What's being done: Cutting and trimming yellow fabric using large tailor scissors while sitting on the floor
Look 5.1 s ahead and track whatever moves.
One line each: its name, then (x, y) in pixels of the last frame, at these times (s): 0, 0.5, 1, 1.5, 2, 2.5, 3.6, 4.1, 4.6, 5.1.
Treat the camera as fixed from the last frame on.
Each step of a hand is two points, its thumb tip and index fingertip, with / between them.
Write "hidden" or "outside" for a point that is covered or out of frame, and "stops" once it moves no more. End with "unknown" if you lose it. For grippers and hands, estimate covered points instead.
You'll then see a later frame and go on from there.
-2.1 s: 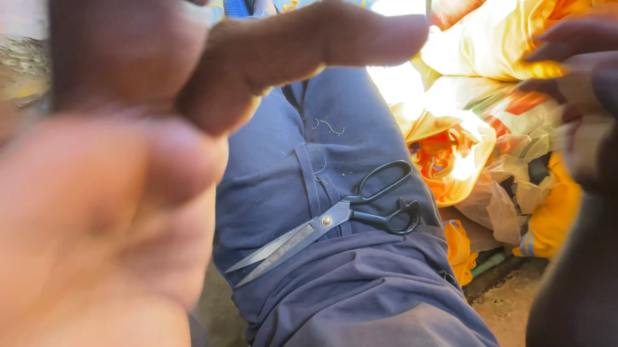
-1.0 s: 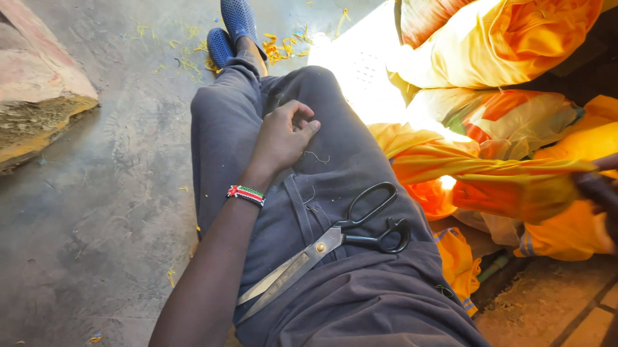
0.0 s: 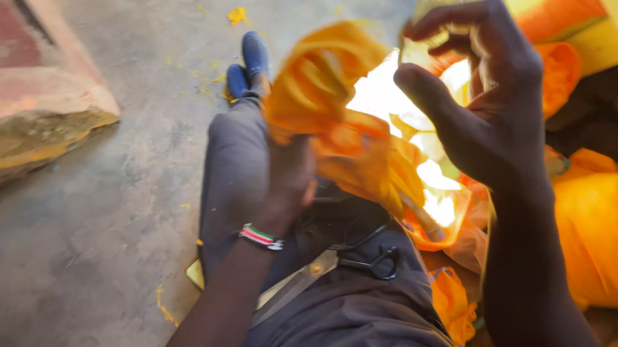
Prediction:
large black-handled tailor scissors: (317, 269) (317, 269) (317, 269) (317, 269) (327, 267) (373, 232) (464, 21) (360, 91) (354, 50) (338, 98)
yellow garment with blue stripes: (343, 125) (304, 141) (321, 132) (281, 153) (283, 166) (285, 153) (316, 115) (314, 128) (303, 133) (269, 137)
left hand: (328, 128)/(306, 83) (279, 120)/(277, 109) (321, 174)/(319, 155) (191, 202)/(175, 199) (214, 194)/(213, 171) (279, 188)/(288, 176) (280, 130)/(281, 109) (277, 135)/(275, 118) (251, 125)/(246, 109) (194, 155)/(180, 133)
right hand: (395, 88)/(410, 44) (358, 142)/(356, 150) (330, 134)/(319, 131) (316, 202)/(319, 199) (382, 272)/(358, 258) (428, 267)/(405, 222) (451, 93)/(470, 92) (348, 175)/(358, 140) (347, 134)/(354, 116) (340, 153)/(349, 139)

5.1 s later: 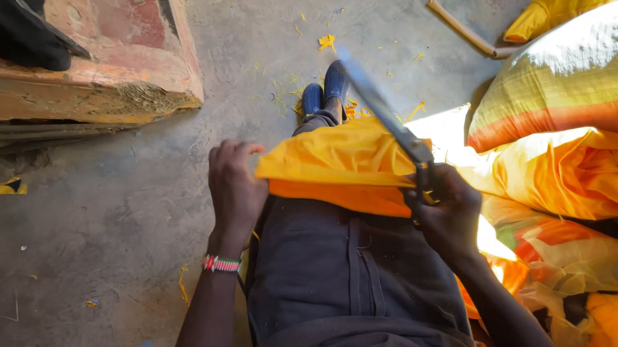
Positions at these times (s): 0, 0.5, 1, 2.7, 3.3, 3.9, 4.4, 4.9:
large black-handled tailor scissors: (415, 146) (406, 145) (381, 152) hidden (316, 152) (317, 148) (328, 147) (314, 177)
yellow garment with blue stripes: (343, 166) (334, 168) (343, 166) (465, 218) (363, 233) (362, 226) (365, 230) (378, 228)
left hand: (269, 166)/(266, 144) (272, 167)/(266, 160) (338, 192)/(351, 175) (409, 229)/(417, 233) (291, 210)/(284, 195) (284, 188)/(291, 193) (306, 189)/(297, 180) (322, 173)/(332, 196)
right hand: (404, 196)/(418, 186) (391, 193)/(411, 174) (373, 202)/(388, 184) unknown

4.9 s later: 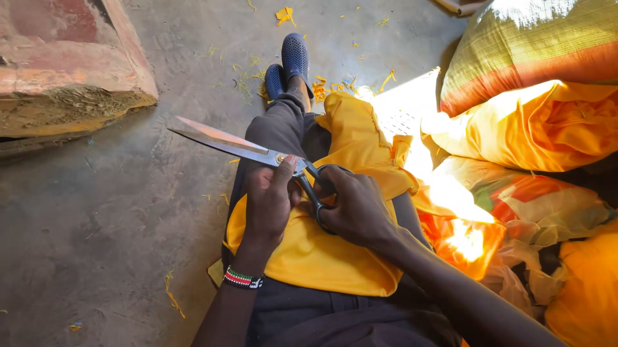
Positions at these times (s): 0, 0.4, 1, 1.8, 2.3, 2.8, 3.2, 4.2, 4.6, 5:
large black-handled tailor scissors: (281, 160) (274, 158) (273, 155) (280, 159) (285, 165) (281, 158) (269, 168) (265, 170) (275, 169) (270, 177)
rolled bundle of yellow fabric: (531, 127) (531, 127) (494, 118) (483, 113) (485, 116) (486, 118) (471, 127) (472, 155) (467, 170) (467, 170)
left hand: (289, 155)/(303, 178) (286, 152)/(297, 176) (285, 154)/(294, 167) (292, 159)/(293, 162) (293, 160)/(294, 168) (292, 156)/(299, 165) (281, 166)/(290, 182) (277, 168)/(285, 190) (284, 171)/(292, 198) (281, 170)/(292, 188)
right hand: (314, 209)/(321, 192) (341, 194)/(344, 165) (494, 72)/(497, 73) (501, 98)/(498, 101) unknown

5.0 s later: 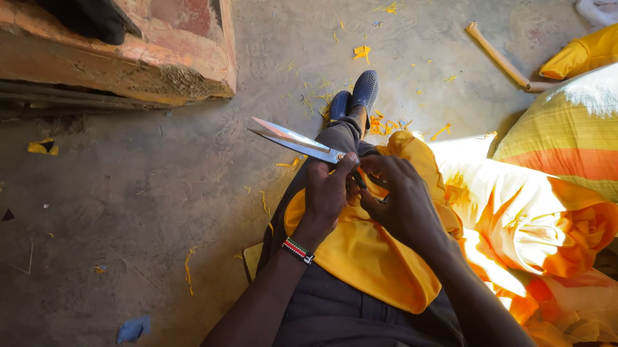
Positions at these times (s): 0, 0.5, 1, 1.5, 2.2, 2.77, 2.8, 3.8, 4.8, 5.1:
large black-handled tailor scissors: (340, 157) (332, 153) (366, 144) (306, 135) (349, 132) (354, 133) (354, 133) (384, 166) (409, 150) (391, 167)
yellow garment with blue stripes: (381, 241) (381, 241) (389, 234) (354, 216) (355, 201) (367, 203) (367, 203) (374, 208) stops
left hand: (349, 154)/(353, 174) (343, 154)/(346, 176) (318, 183)/(306, 168) (286, 182)/(279, 161) (287, 165)/(294, 168) (304, 175)/(306, 173) (303, 174)/(305, 172) (296, 169)/(300, 170) stops
right hand: (361, 192)/(364, 165) (369, 217)/(355, 181) (367, 201)/(388, 175) (320, 186)/(335, 160) (355, 182)/(370, 164) (363, 179)/(378, 161) (363, 181)/(380, 161) (428, 203)/(447, 182) (443, 196)/(471, 180) (430, 209)/(449, 186)

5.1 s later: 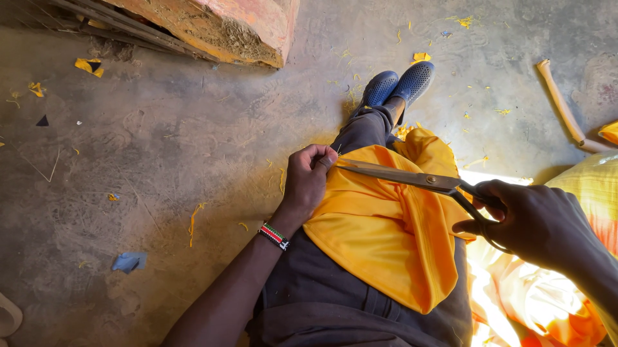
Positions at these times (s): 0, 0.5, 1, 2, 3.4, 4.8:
large black-handled tailor scissors: (431, 180) (422, 176) (407, 158) (453, 183) (444, 199) (447, 207)
yellow garment with blue stripes: (391, 219) (390, 221) (387, 216) (394, 188) (404, 191) (408, 195)
left hand: (333, 158)/(337, 161) (332, 161)/(335, 162) (312, 157)/(290, 148) (291, 156)/(300, 137) (351, 167)/(352, 168) (343, 165)/(343, 164)
right hand: (460, 233)/(485, 215) (464, 223)/(482, 204) (411, 217)/(425, 191) (441, 231)/(460, 228) (472, 250)/(497, 237) (470, 263)/(503, 257)

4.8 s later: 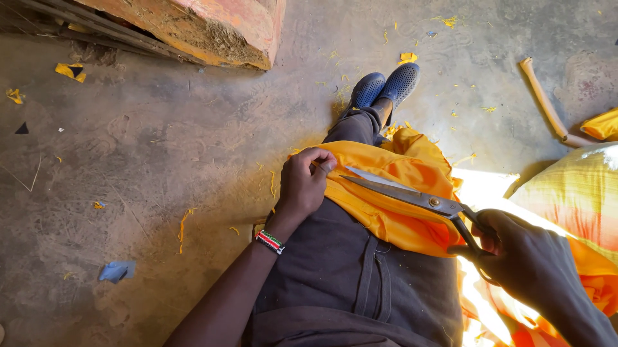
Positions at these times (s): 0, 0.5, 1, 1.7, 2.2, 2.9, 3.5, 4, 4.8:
large black-handled tailor scissors: (434, 202) (428, 198) (433, 200) (430, 192) (432, 191) (430, 193) (414, 186) (406, 188) (348, 161)
yellow garment with blue stripes: (396, 191) (397, 190) (396, 191) (398, 191) (397, 191) (398, 193) (398, 196) (399, 197) (386, 181)
left hand: (332, 163)/(332, 162) (330, 160)/(331, 164) (350, 164)/(335, 168) (338, 156)/(339, 160) (337, 156)/(340, 160) (337, 157)/(339, 160) (339, 158)/(339, 158) (325, 159)/(334, 156) (294, 157)/(298, 161)
right hand: (457, 257)/(489, 250) (456, 245)/(484, 244) (457, 251)/(491, 248) (459, 239)/(487, 238) (465, 239)/(486, 234) (458, 237)/(487, 237) (459, 235)/(465, 218) (456, 236)/(454, 212) (371, 207)/(380, 192)

